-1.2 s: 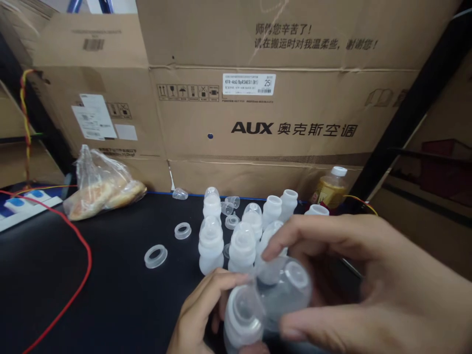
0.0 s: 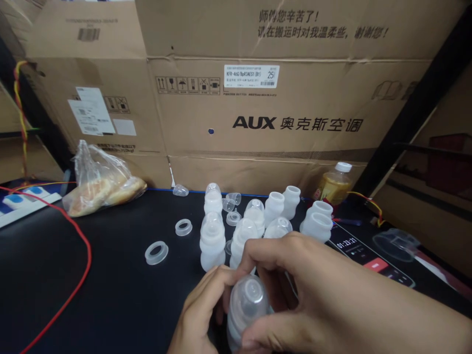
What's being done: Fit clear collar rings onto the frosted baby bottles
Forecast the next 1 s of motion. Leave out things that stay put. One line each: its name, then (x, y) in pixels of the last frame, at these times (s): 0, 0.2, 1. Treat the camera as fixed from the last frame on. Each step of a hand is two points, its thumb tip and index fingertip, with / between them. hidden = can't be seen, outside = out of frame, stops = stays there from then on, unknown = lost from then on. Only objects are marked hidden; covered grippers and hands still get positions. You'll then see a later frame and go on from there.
left hand: (270, 352)/(251, 280) (272, 344)/(252, 289) outside/(254, 291)
right hand: outside/(251, 318) outside/(234, 297) outside/(261, 318)

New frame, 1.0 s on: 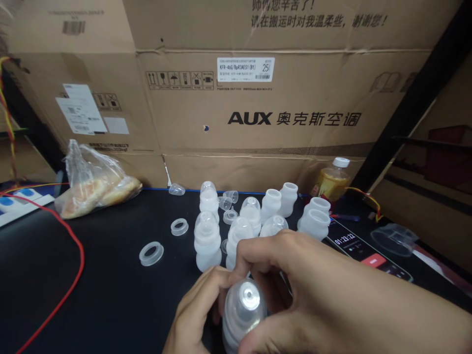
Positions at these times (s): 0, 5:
clear dome bottle cap: (246, 306) (313, 258)
frosted baby bottle with collar: (237, 339) (295, 279)
right hand: outside/(254, 320) (341, 268)/(302, 240)

